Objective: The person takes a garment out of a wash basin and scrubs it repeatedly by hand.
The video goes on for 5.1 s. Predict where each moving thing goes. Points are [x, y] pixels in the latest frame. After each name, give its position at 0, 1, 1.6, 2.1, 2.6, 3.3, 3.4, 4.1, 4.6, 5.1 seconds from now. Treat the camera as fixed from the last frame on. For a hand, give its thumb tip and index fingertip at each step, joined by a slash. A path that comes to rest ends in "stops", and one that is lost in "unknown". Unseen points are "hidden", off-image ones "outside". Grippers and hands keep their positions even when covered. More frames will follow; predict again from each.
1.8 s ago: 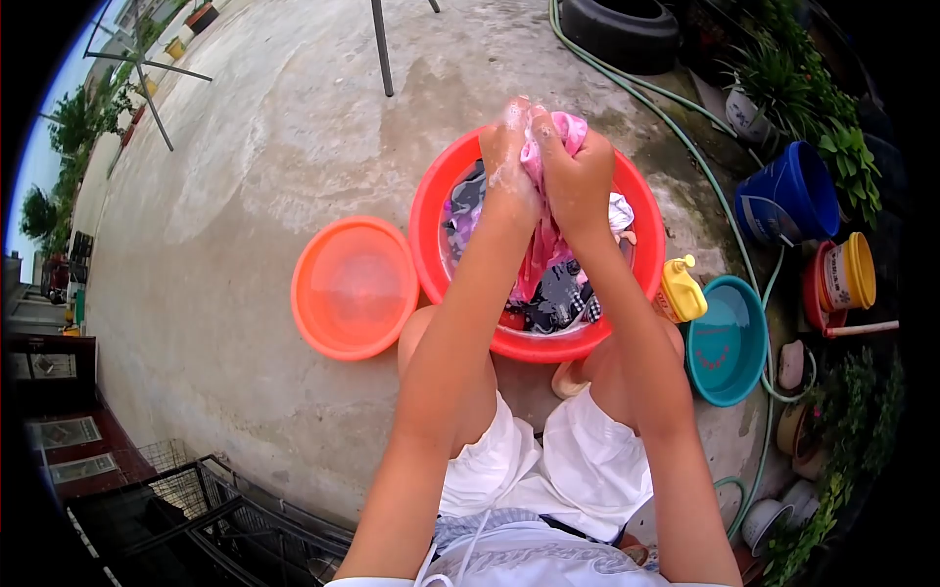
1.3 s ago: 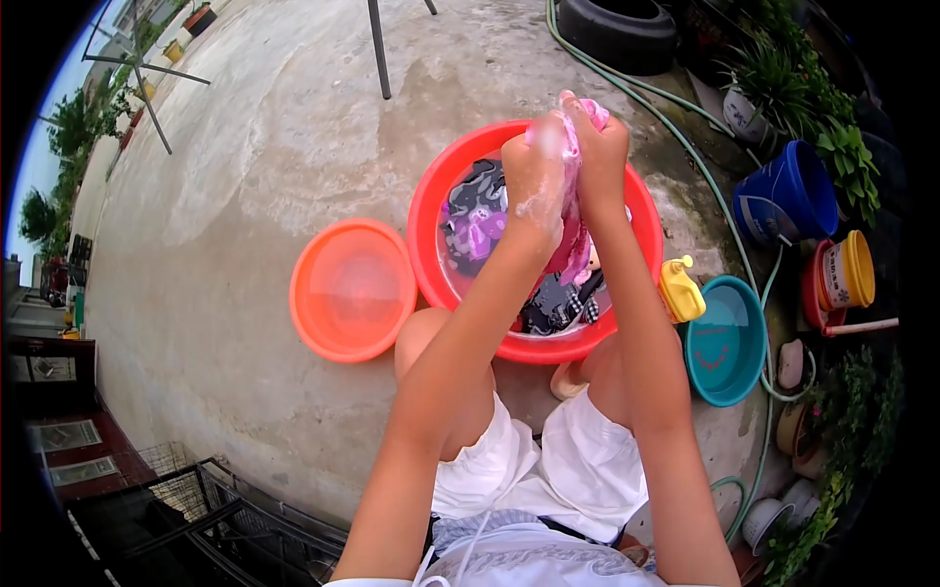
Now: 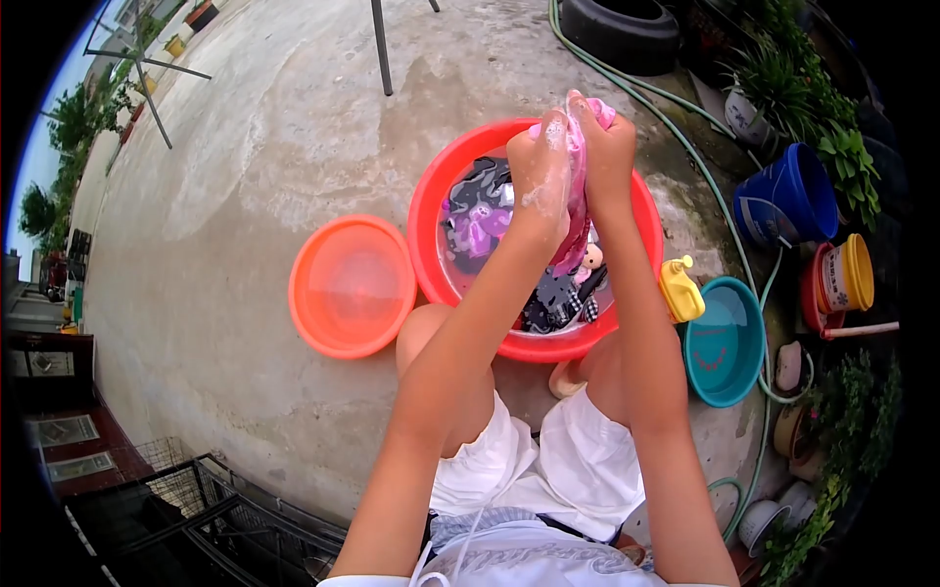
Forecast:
pink garment: [577, 191] [532, 211] [532, 211] [579, 196] [603, 198] [595, 179] [568, 176] [534, 195] [559, 199] [572, 192]
left hand: [555, 113]/[567, 132] [517, 95]/[523, 122] [508, 91]/[518, 115] [565, 117]/[579, 145] [648, 166]/[620, 128] [540, 85]/[551, 125] [506, 76]/[536, 121] [516, 107]/[526, 133] [549, 106]/[557, 127] [558, 113]/[575, 128]
right hand: [575, 97]/[575, 135] [520, 132]/[532, 163] [522, 126]/[531, 163] [586, 100]/[587, 135] [690, 95]/[669, 97] [645, 99]/[628, 96] [578, 128]/[569, 142] [490, 160]/[519, 180] [559, 111]/[559, 150] [580, 93]/[583, 134]

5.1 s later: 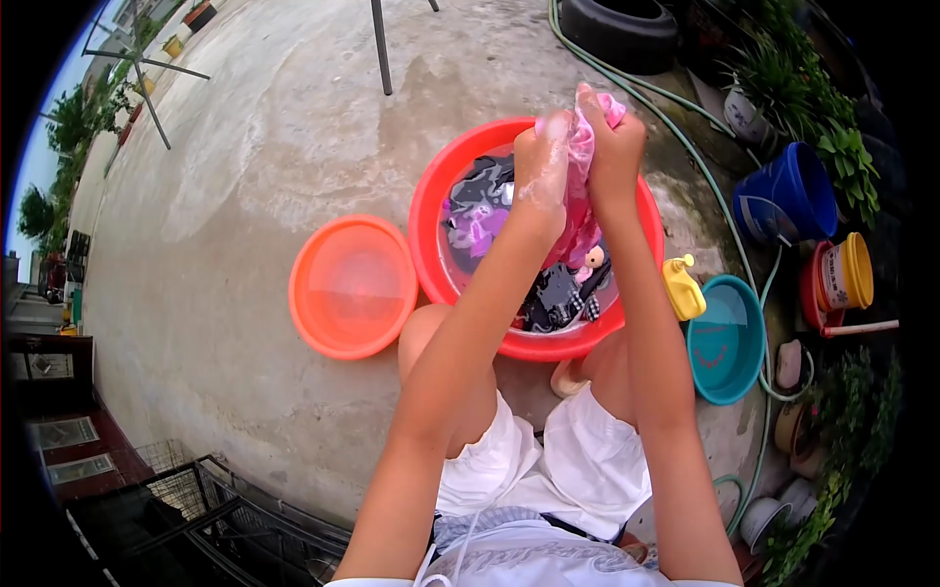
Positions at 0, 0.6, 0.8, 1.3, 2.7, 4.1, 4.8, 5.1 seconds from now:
pink garment: [577, 191] [584, 189] [545, 210] [582, 192] [570, 191] [548, 211] [552, 207] [572, 190]
left hand: [563, 112]/[580, 127] [569, 119]/[585, 135] [530, 102]/[542, 120] [566, 113]/[581, 131] [550, 109]/[565, 127] [527, 103]/[537, 124] [519, 100]/[532, 115] [553, 110]/[564, 130]
right hand: [585, 92]/[588, 133] [590, 92]/[590, 130] [529, 129]/[544, 161] [587, 94]/[585, 127] [566, 101]/[571, 139] [525, 127]/[547, 158] [537, 118]/[551, 151] [569, 100]/[576, 134]

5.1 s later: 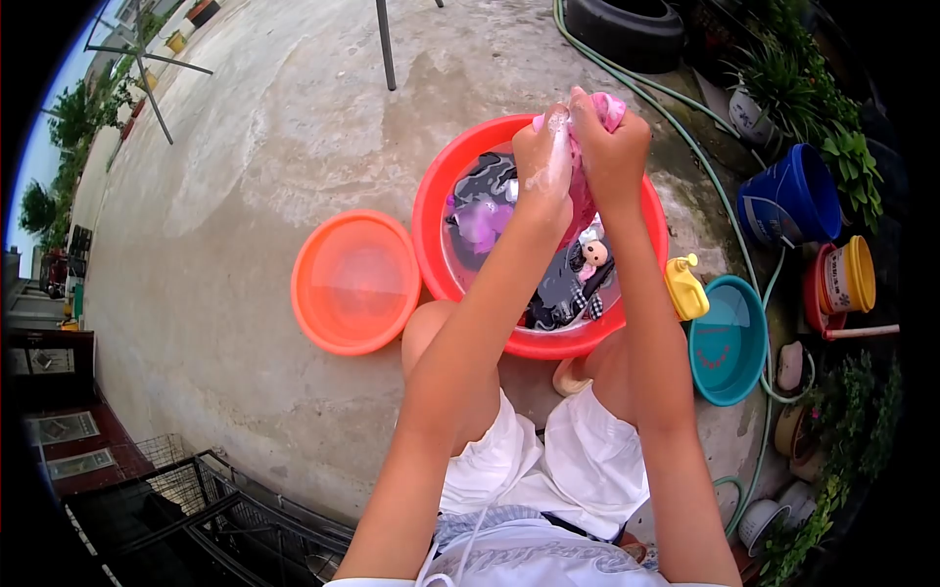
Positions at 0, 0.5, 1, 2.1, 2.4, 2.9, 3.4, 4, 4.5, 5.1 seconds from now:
pink garment: [579, 188] [547, 210] [551, 211] [584, 187] [544, 213] [558, 203] [583, 186] [587, 188] [554, 204] [541, 208]
left hand: [561, 107]/[571, 127] [520, 98]/[531, 113] [525, 93]/[534, 112] [562, 101]/[576, 126] [523, 94]/[529, 120] [537, 93]/[547, 117] [562, 103]/[577, 127] [566, 108]/[579, 117] [524, 99]/[541, 117] [509, 95]/[520, 112]
right hand: [578, 97]/[584, 131] [527, 128]/[549, 160] [529, 127]/[549, 159] [585, 94]/[584, 132] [520, 137]/[544, 168] [545, 111]/[553, 148] [579, 96]/[582, 133] [578, 95]/[580, 134] [541, 118]/[551, 152] [527, 127]/[531, 159]

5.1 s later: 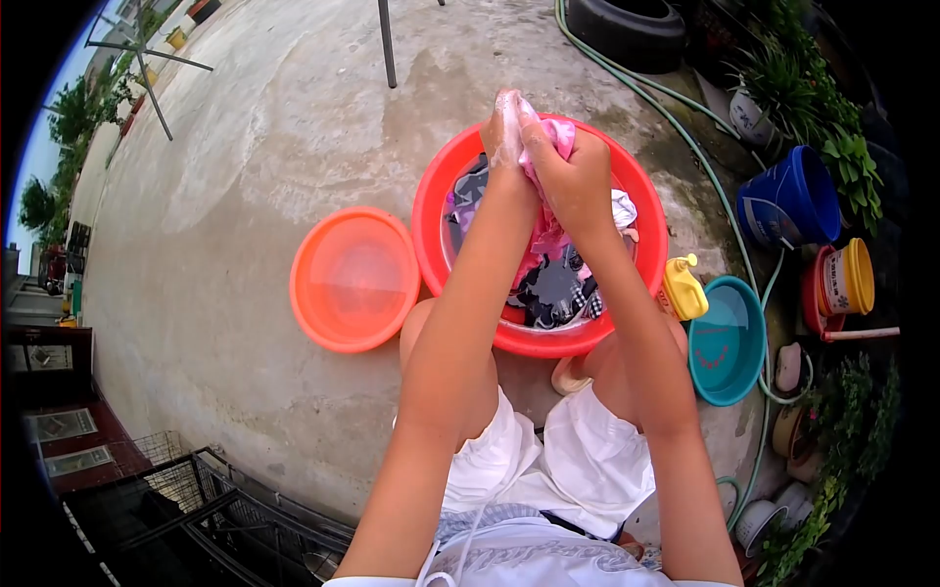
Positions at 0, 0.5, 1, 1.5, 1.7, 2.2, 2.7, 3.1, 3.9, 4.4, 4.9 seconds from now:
pink garment: [543, 205] [567, 187] [596, 183] [573, 182] [588, 182] [573, 183] [548, 204] [595, 184] [577, 187] [596, 184] [567, 187]
left hand: [512, 93]/[523, 110] [541, 98]/[553, 112] [585, 116]/[596, 139] [551, 94]/[571, 120] [567, 103]/[585, 135] [555, 95]/[570, 119] [523, 88]/[532, 106] [575, 102]/[596, 136] [555, 94]/[578, 124] [573, 107]/[589, 148] [544, 89]/[564, 118]
right hand: [530, 125]/[534, 156] [559, 102]/[563, 140] [597, 96]/[597, 134] [572, 98]/[576, 134] [591, 92]/[591, 128] [573, 100]/[577, 138] [539, 118]/[551, 154] [598, 90]/[601, 127] [573, 98]/[580, 138] [594, 91]/[595, 126] [560, 103]/[569, 138]

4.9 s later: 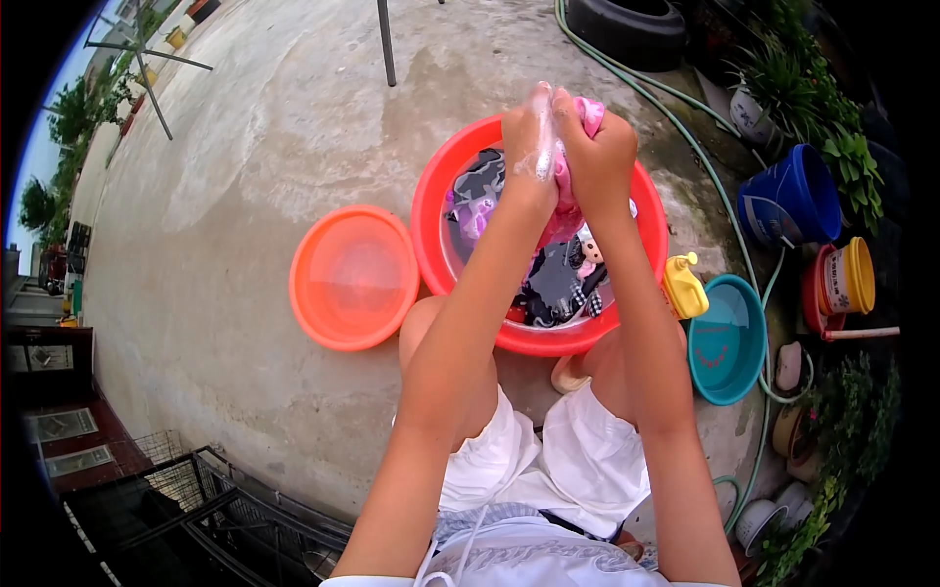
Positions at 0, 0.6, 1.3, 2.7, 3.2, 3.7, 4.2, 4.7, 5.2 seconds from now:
pink garment: [566, 183] [547, 203] [547, 202] [573, 183] [551, 199] [571, 183] [598, 180] [552, 205] [558, 197]
left hand: [542, 86]/[562, 114] [521, 87]/[529, 100] [522, 87]/[537, 111] [538, 87]/[566, 117] [526, 79]/[545, 107] [555, 89]/[573, 113] [574, 106]/[593, 138] [530, 89]/[545, 112] [544, 85]/[555, 109]
right hand: [558, 100]/[567, 135] [533, 112]/[550, 148] [536, 115]/[549, 150] [563, 98]/[570, 133] [541, 112]/[555, 149] [573, 93]/[577, 130] [592, 84]/[595, 117] [534, 116]/[553, 153] [548, 106]/[561, 147]

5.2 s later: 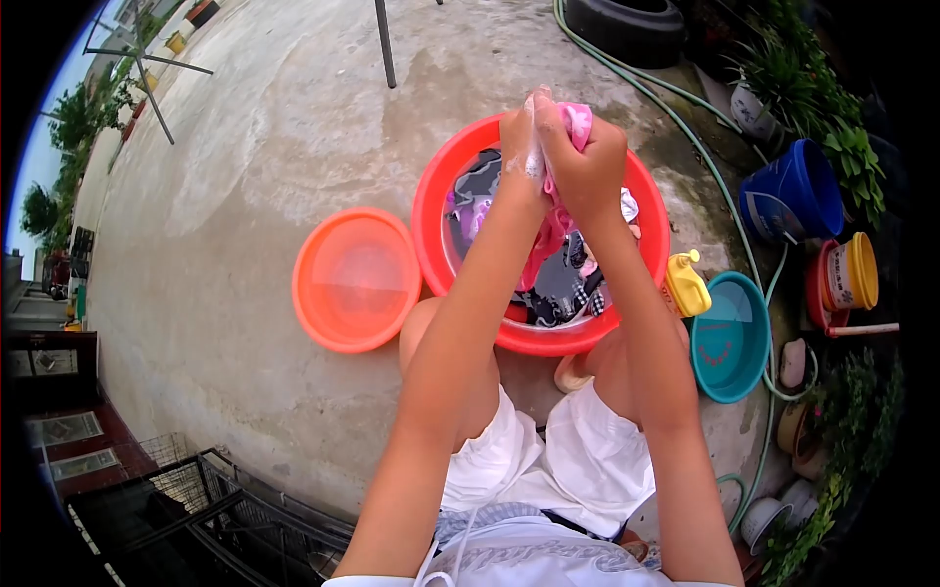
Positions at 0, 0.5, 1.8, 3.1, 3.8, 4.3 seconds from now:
pink garment: [554, 197] [588, 181] [567, 189] [550, 206] stops
left hand: [539, 84]/[550, 108] [574, 106]/[592, 129] [542, 97]/[560, 107] [523, 96]/[533, 113] stops
right hand: [542, 106]/[556, 146] [589, 84]/[588, 119] [554, 96]/[565, 135] [527, 115]/[547, 151] [529, 118]/[549, 151] [520, 125]/[547, 163]

